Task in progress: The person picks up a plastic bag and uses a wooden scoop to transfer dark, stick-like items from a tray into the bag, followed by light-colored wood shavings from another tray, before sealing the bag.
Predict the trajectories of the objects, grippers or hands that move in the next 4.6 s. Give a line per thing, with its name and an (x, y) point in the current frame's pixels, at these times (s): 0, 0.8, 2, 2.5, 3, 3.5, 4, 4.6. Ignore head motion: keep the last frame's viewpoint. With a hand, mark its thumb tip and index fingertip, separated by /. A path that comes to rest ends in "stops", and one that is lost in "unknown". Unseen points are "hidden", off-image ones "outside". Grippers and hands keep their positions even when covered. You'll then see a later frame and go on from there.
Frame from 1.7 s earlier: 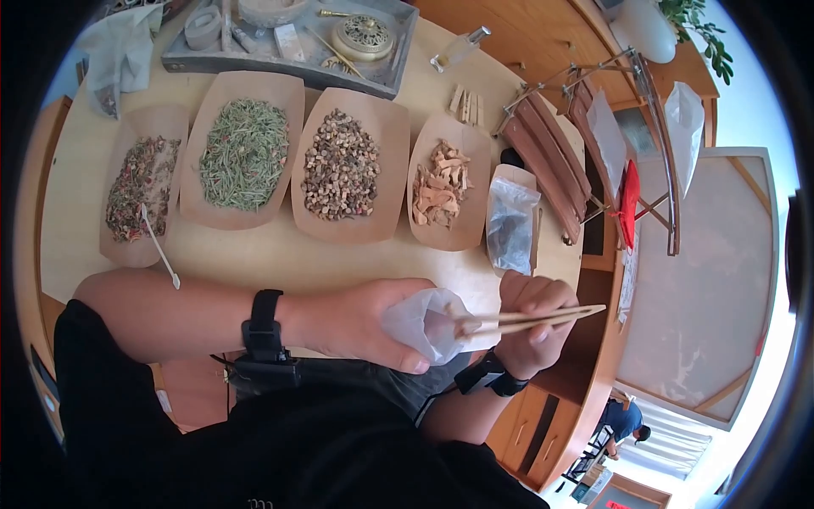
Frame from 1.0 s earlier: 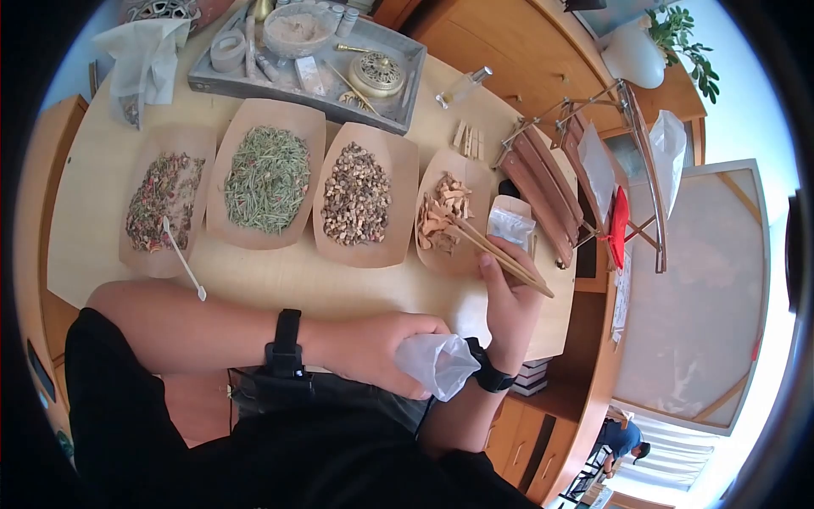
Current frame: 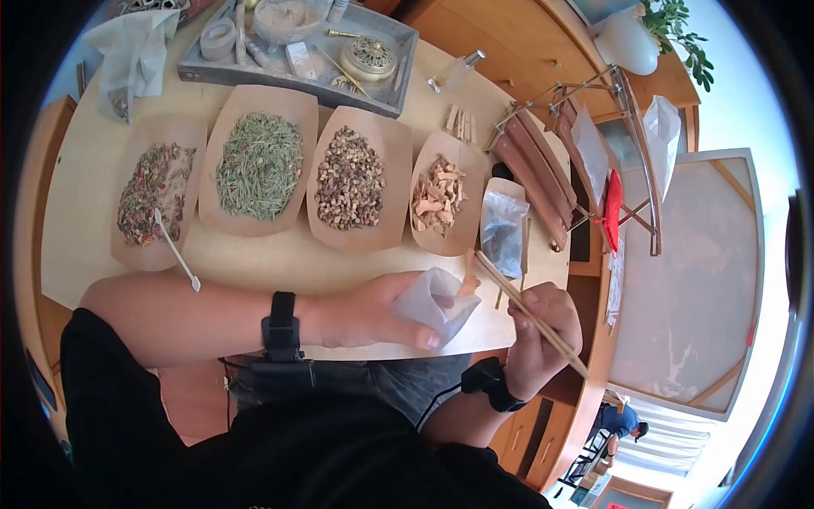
small translucent white bag: (435, 307) (437, 320) (438, 316) (436, 328) (435, 344) (437, 320) stops
wooden tongs: (532, 314) (485, 247) (534, 289) (558, 300) (490, 252) (540, 283) (529, 270) (500, 236)
left hand: (442, 342)/(456, 295) (437, 360)/(455, 312) (442, 355)/(457, 311) (434, 365)/(452, 320) (422, 380)/(451, 336) (435, 361)/(453, 315) stops
right hand: (507, 311)/(525, 303) (463, 245)/(470, 232) (547, 300)/(537, 285) (544, 319)/(541, 300) (473, 245)/(479, 232) (542, 288)/(540, 277) (517, 274)/(521, 256) (481, 229)/(486, 219)

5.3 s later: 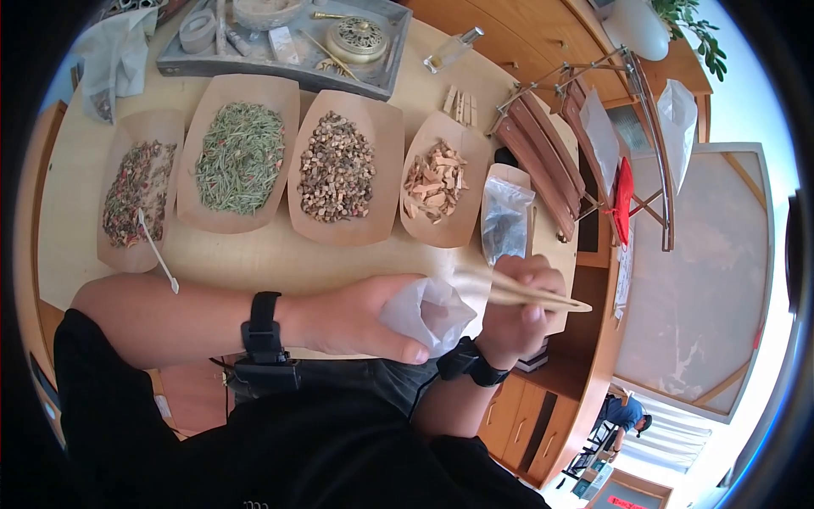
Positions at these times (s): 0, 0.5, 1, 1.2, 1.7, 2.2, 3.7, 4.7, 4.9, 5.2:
small translucent white bag: (427, 316) (428, 332) (429, 320) (431, 313) (430, 331) (432, 330) (431, 319) (430, 325) (429, 324) (429, 318)
wooden tongs: (527, 294) (464, 250) (509, 269) (528, 306) (512, 273) (507, 264) (537, 297) (480, 251) (495, 255) (528, 306)
left hand: (431, 359)/(453, 307) (423, 372)/(447, 327) (431, 364)/(455, 315) (434, 351)/(450, 305) (425, 371)/(449, 324) (426, 372)/(450, 327) (430, 358)/(450, 312) (426, 367)/(453, 326) (428, 367)/(455, 325) (428, 363)/(453, 317)
right hand: (533, 309)/(530, 275) (445, 244)/(455, 232) (494, 256)/(497, 247) (534, 299)/(531, 286) (498, 262)/(504, 254) (486, 250)/(490, 244) (549, 291)/(556, 288) (465, 246)/(469, 240) (477, 247)/(481, 239) (545, 304)/(532, 293)

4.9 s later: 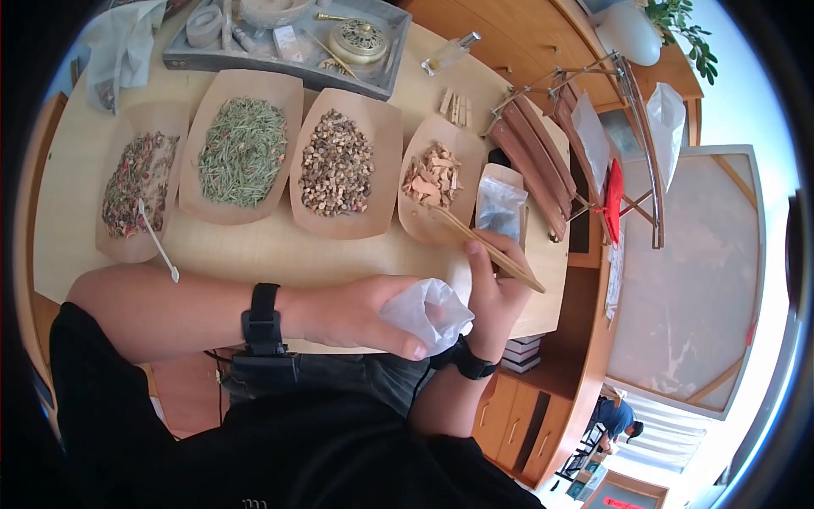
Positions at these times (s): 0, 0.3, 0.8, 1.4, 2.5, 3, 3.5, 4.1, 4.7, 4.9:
wooden tongs: (490, 249) (523, 297) (491, 251) (470, 250) (500, 248) (540, 278) (482, 224) (533, 278) (502, 312) (518, 269)
left hand: (428, 356)/(452, 317) (427, 352)/(450, 309) (425, 358)/(450, 317) (427, 355)/(449, 307) (428, 345)/(449, 304) (436, 335)/(448, 297) (424, 354)/(447, 312) (428, 347)/(448, 304) (422, 358)/(447, 313) (419, 366)/(444, 322)
right hand: (473, 242)/(476, 235) (539, 295)/(526, 285) (473, 239)/(475, 237) (448, 238)/(456, 237) (486, 243)/(487, 239) (564, 288)/(549, 274) (466, 222)/(473, 209) (547, 292)/(534, 272) (501, 327)/(494, 303) (523, 278)/(514, 261)

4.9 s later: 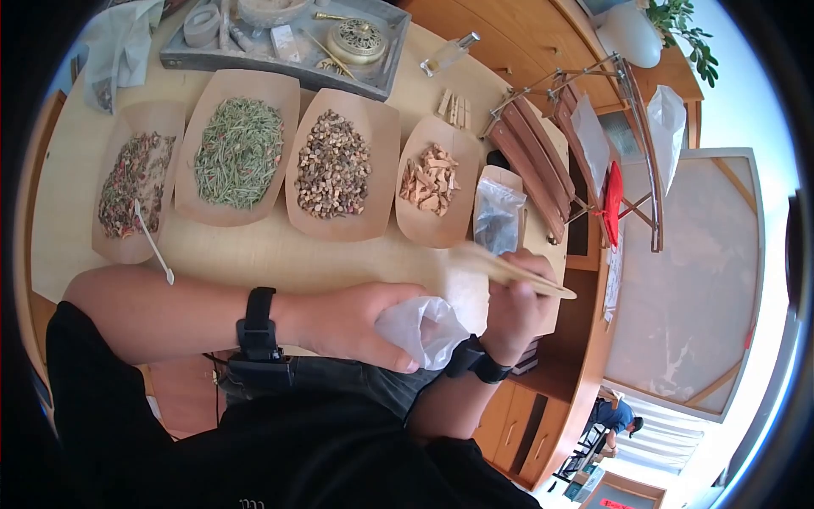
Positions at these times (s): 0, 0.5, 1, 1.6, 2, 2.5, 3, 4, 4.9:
small translucent white bag: (422, 331) (423, 329) (424, 328) (420, 312) (423, 320) (423, 318) (423, 313) (424, 312) (423, 321)
wooden tongs: (515, 272) (487, 245) (486, 243) (509, 313) (506, 248) (503, 243) (524, 301) (524, 298) (481, 244)
left hand: (415, 370)/(440, 326) (418, 367)/(439, 326) (418, 364)/(438, 325) (423, 350)/(441, 310) (420, 360)/(442, 318) (421, 357)/(446, 318) (424, 352)/(443, 309) (422, 354)/(444, 309) (426, 362)/(447, 319)
right hand: (521, 282)/(512, 265) (474, 245)/(483, 230) (473, 240)/(478, 228) (535, 326)/(528, 307) (495, 240)/(500, 235) (493, 240)/(496, 231) (534, 308)/(525, 288) (536, 315)/(531, 292) (472, 242)/(480, 233)

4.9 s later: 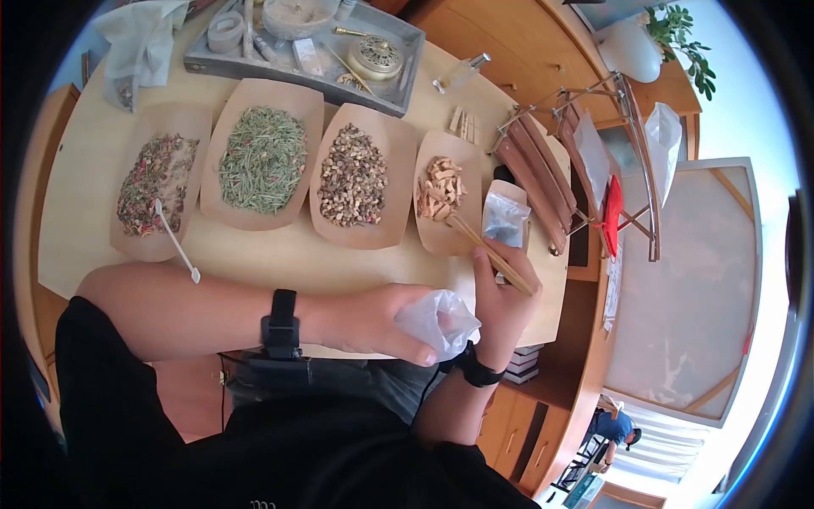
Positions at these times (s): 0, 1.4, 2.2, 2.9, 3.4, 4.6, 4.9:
wooden tongs: (490, 253) (496, 248) (494, 254) (501, 257) (507, 257) (480, 236) (502, 249)
right hand: (482, 251)/(489, 243) (488, 239)/(498, 232) (480, 255)/(484, 248) (490, 252)/(495, 246) (497, 250)/(499, 246) (466, 233)/(472, 226) (496, 245)/(493, 240)

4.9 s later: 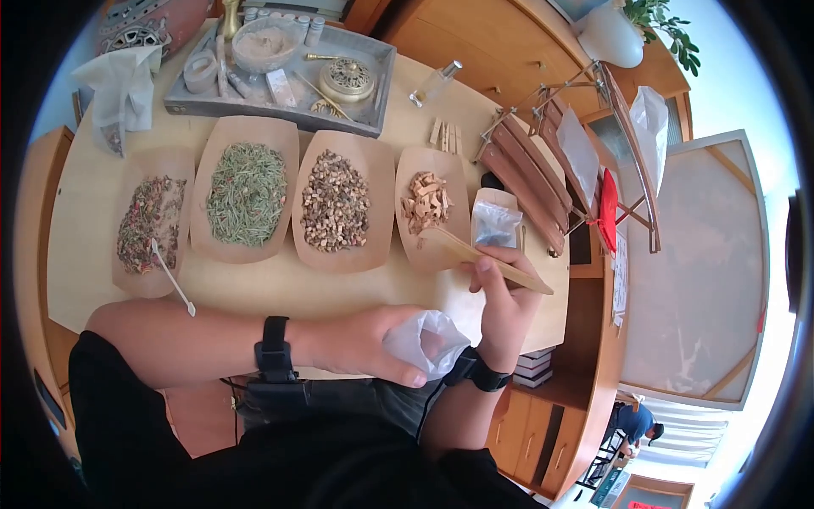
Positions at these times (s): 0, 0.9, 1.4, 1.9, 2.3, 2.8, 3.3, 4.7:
wooden tongs: (488, 261) (487, 257) (485, 258) (525, 305) (525, 298) (511, 260) (467, 272) (488, 270)
right hand: (481, 257)/(479, 251) (477, 251)/(479, 249) (473, 251)/(475, 249) (536, 309)/(530, 298) (519, 294)/(523, 289) (507, 313)/(515, 263) (472, 296)/(481, 266) (487, 289)/(488, 286)

